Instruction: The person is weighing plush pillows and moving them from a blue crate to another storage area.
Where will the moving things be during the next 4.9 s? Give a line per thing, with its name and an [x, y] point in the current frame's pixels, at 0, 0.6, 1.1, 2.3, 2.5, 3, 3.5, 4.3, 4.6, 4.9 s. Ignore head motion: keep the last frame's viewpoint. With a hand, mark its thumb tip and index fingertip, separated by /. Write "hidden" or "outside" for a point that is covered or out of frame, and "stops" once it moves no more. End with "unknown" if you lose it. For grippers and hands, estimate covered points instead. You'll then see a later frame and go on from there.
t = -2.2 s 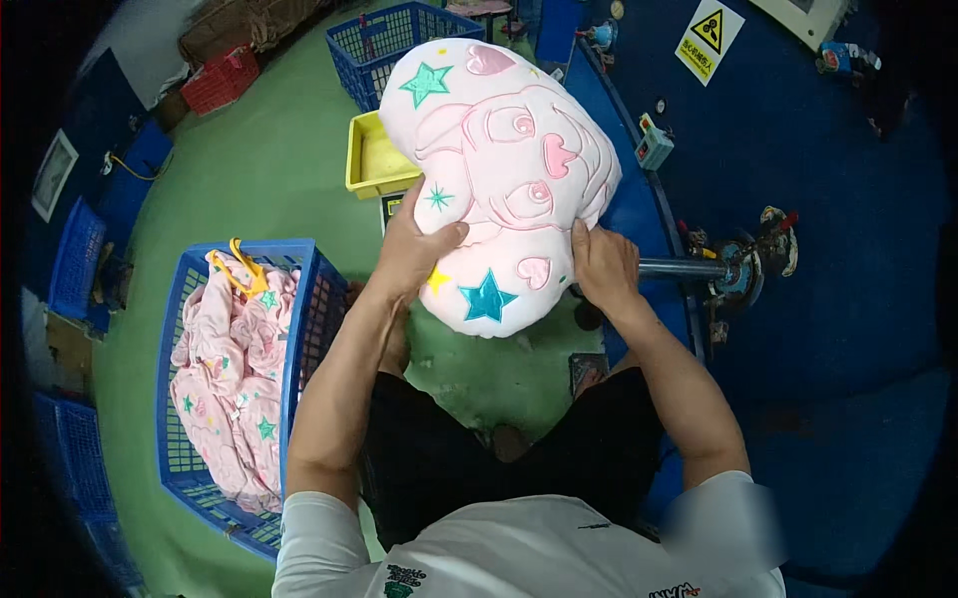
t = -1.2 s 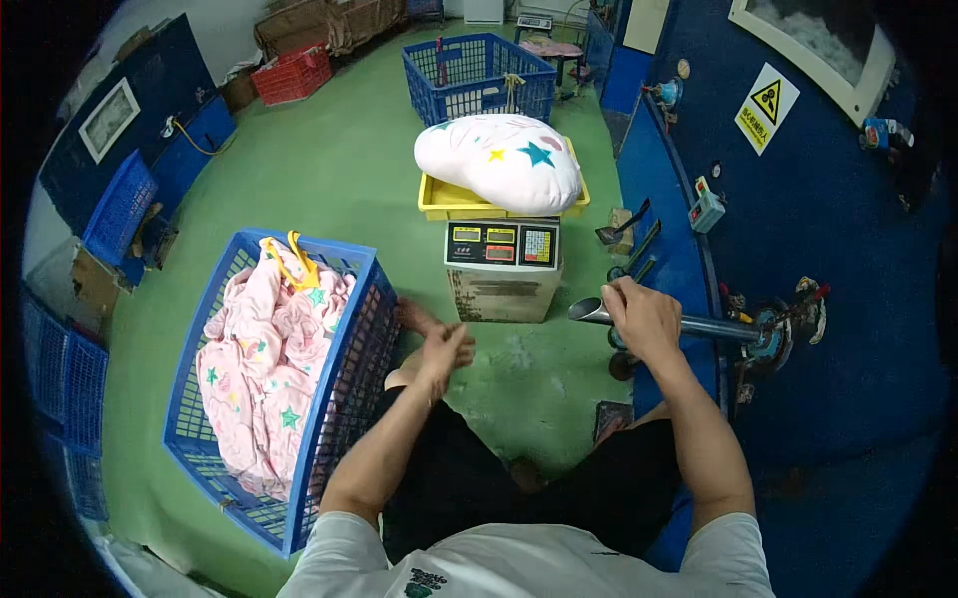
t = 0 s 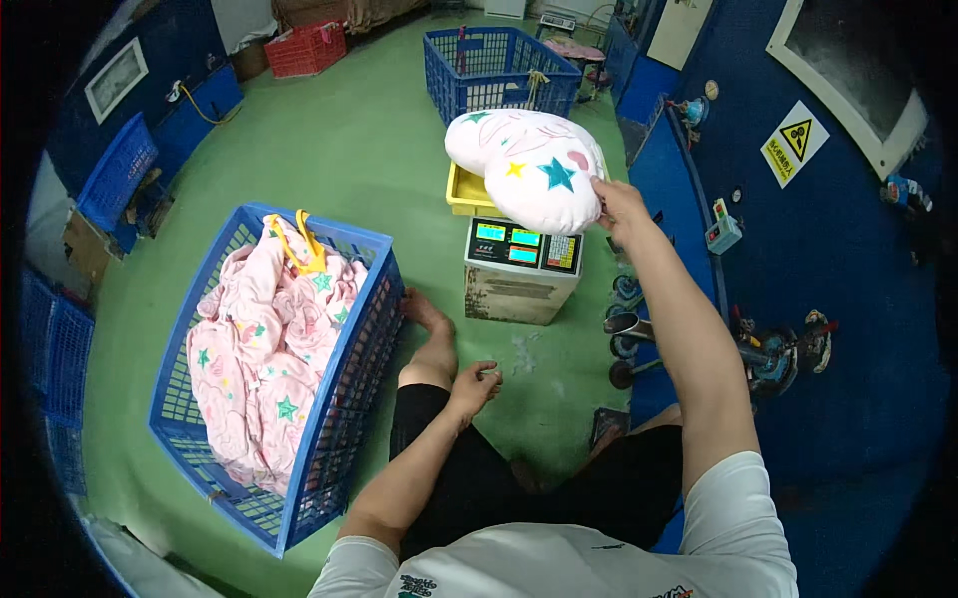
pink plush pillow: [528, 166] [517, 200] [403, 434] [444, 416] [462, 405] [461, 400] [477, 387] [455, 387] [403, 431] [437, 447]
left hand: [497, 370]/[491, 362] [414, 251]/[416, 247] [400, 384]/[380, 341] [445, 385]/[439, 346] [453, 376]/[444, 341] [442, 363]/[437, 328] [449, 328]/[450, 297] [474, 353]/[473, 317] [426, 386]/[418, 350] [446, 403]/[435, 364]
right hand: [590, 165]/[582, 185] [516, 230]/[515, 230] [442, 444]/[447, 415] [491, 464]/[504, 460] [488, 449]/[494, 451] [497, 437]/[495, 449] [507, 444]/[509, 451] [450, 418]/[458, 421] [433, 446]/[435, 451] [499, 467]/[497, 474]

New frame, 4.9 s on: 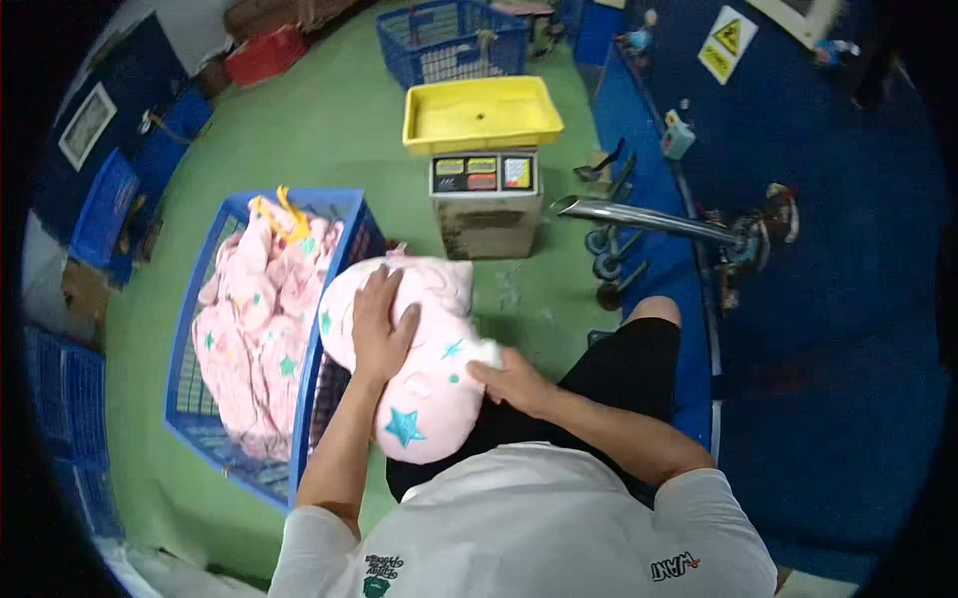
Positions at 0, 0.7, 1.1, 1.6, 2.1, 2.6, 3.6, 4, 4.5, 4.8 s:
pink plush pillow: [412, 351] [402, 342] [392, 349] [403, 350] [409, 349] [393, 347] [396, 279] [398, 364] [404, 360] [369, 353]
wad of white stuffing: [488, 356] [493, 346] [438, 338] [496, 376] [532, 373] [462, 360] [550, 239] [396, 346] [402, 365] [510, 295]
left hand: [415, 309]/[400, 274] [406, 305]/[388, 269] [404, 310]/[384, 279] [397, 318]/[377, 281] [391, 319]/[372, 281] [364, 367]/[336, 356] [359, 325]/[344, 305] [365, 381]/[374, 369] [378, 366]/[375, 358] [336, 373]/[343, 361]
right hand: [473, 364]/[475, 375] [489, 355]/[485, 341] [438, 355]/[434, 338] [480, 375]/[474, 368] [532, 366]/[521, 365] [457, 363]/[448, 347] [536, 231]/[530, 205] [396, 317]/[395, 306] [408, 358]/[397, 342] [494, 283]/[494, 277]

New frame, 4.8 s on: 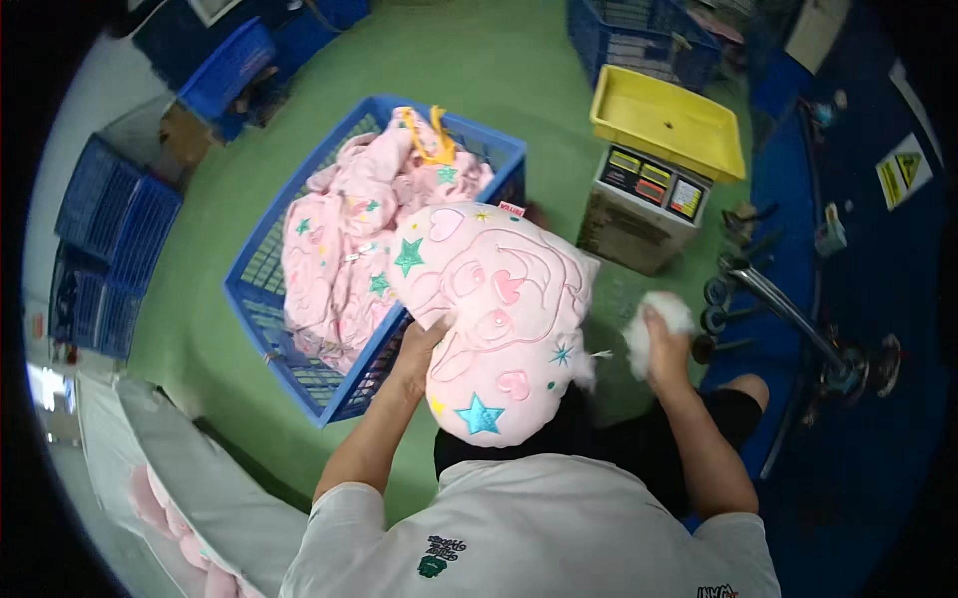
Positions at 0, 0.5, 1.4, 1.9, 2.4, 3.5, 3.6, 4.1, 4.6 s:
pink plush pillow: [494, 314] [122, 442] hidden hidden hidden hidden hidden hidden hidden
wad of white stuffing: [656, 329] [661, 278] hidden hidden hidden hidden hidden hidden hidden
pink plush pillow: hidden hidden [370, 304] [379, 294] [360, 273] [684, 331] [686, 333] [641, 303] [667, 352]
left hand: [453, 319]/[461, 307] [149, 481]/[147, 469] [398, 272]/[393, 272] [396, 264]/[387, 259] [353, 232]/[350, 227] [610, 306]/[611, 291] [621, 346]/[623, 332] [639, 369]/[642, 352] [666, 304]/[664, 308]
right hand: [649, 311]/[649, 303] [651, 263]/[649, 264] [544, 246]/[541, 242] [508, 213]/[509, 198] [775, 409]/[774, 402] [701, 302]/[683, 296] [701, 296]/[681, 292] [699, 280]/[675, 277] [673, 302]/[664, 303]

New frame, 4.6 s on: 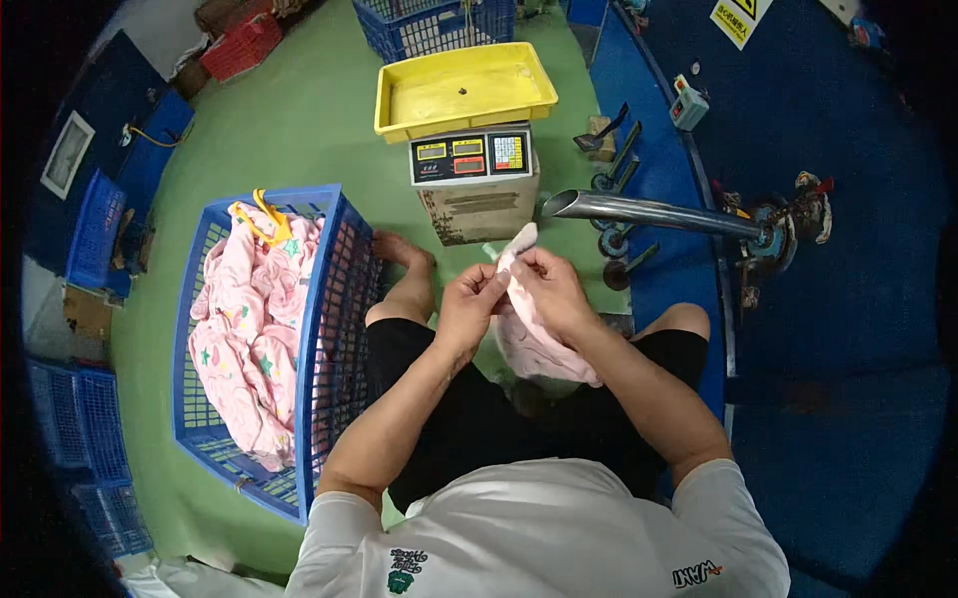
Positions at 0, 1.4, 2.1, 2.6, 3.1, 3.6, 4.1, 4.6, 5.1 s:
pink plush pillow: [531, 321] [544, 280] [535, 261] [615, 255] [601, 243] [603, 254] [592, 206] [607, 211] [617, 175]
left hand: [503, 277]/[505, 281] [534, 192]/[533, 203] [567, 184]/[557, 199] [487, 220]/[485, 204] [485, 272]/[499, 258] [498, 274]/[508, 255] [497, 211]/[493, 189] [532, 212]/[497, 177] [546, 169]/[527, 155]
right hand: [513, 269]/[508, 273] [597, 223]/[574, 220] [594, 239]/[577, 244] [717, 248]/[717, 259] [671, 145]/[678, 123] [660, 134]/[676, 124] [667, 168]/[675, 178] [701, 164]/[705, 181] [708, 161]/[709, 179]

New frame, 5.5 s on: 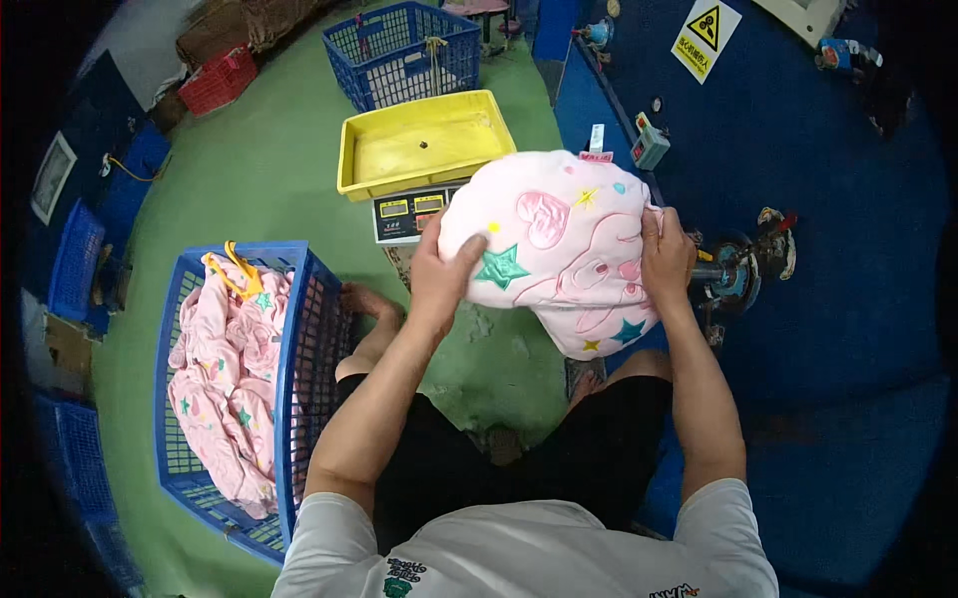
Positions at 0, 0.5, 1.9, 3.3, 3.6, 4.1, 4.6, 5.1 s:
pink plush pillow: [557, 247] [558, 255] [561, 175] [512, 302] [533, 300] [532, 311] [505, 294] [512, 195]
left hand: [476, 247]/[448, 216] [482, 263]/[450, 223] [543, 185]/[526, 172] [494, 398]/[489, 372] [486, 321]/[467, 252] [456, 344]/[444, 316] [527, 362]/[535, 347] [486, 239]/[479, 221]
right hand: [646, 210]/[656, 227] [641, 209]/[652, 227] [599, 191]/[601, 200] [516, 266]/[529, 246] [509, 284]/[518, 241] [518, 284]/[542, 247] [524, 229]/[558, 234] [578, 206]/[597, 228]

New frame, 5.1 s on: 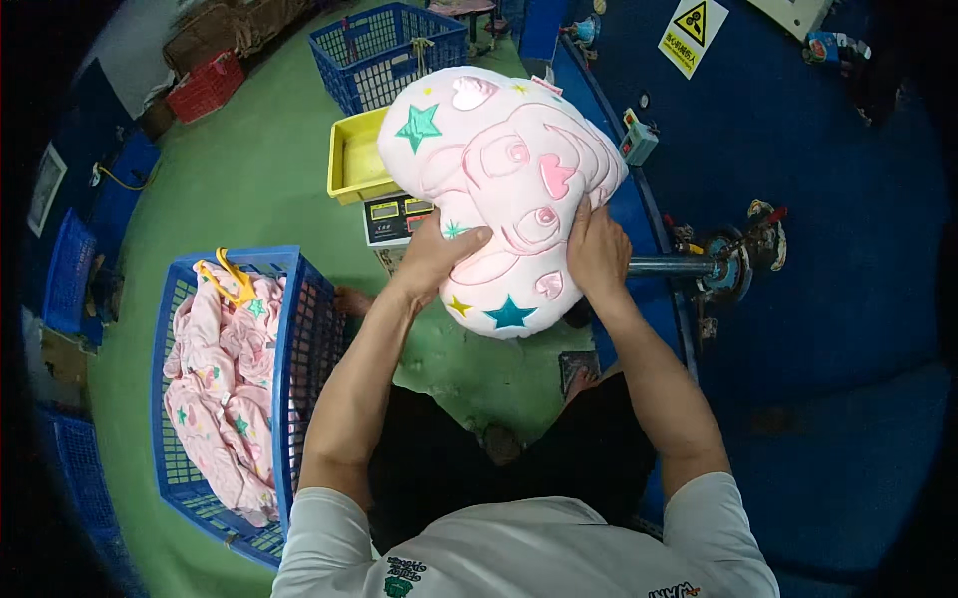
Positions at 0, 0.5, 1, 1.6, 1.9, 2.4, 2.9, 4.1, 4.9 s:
pink plush pillow: [506, 194] [355, 167] [403, 133] [405, 128] [405, 128] [404, 126] [373, 299] [478, 273] [471, 284]
left hand: [481, 238]/[473, 221] [328, 209]/[327, 203] [370, 167]/[374, 173] [460, 368]/[457, 363] [447, 305]/[438, 299] [410, 151]/[391, 150] [325, 354]/[370, 323] [479, 314]/[487, 305] [489, 357]/[486, 331]
right hand: [571, 204]/[590, 225] [544, 224]/[556, 215] [543, 227]/[556, 234] [528, 212]/[535, 213] [531, 117]/[536, 129] [471, 93]/[476, 114] [449, 354]/[447, 336] [571, 298]/[581, 311] [580, 323]/[585, 342]

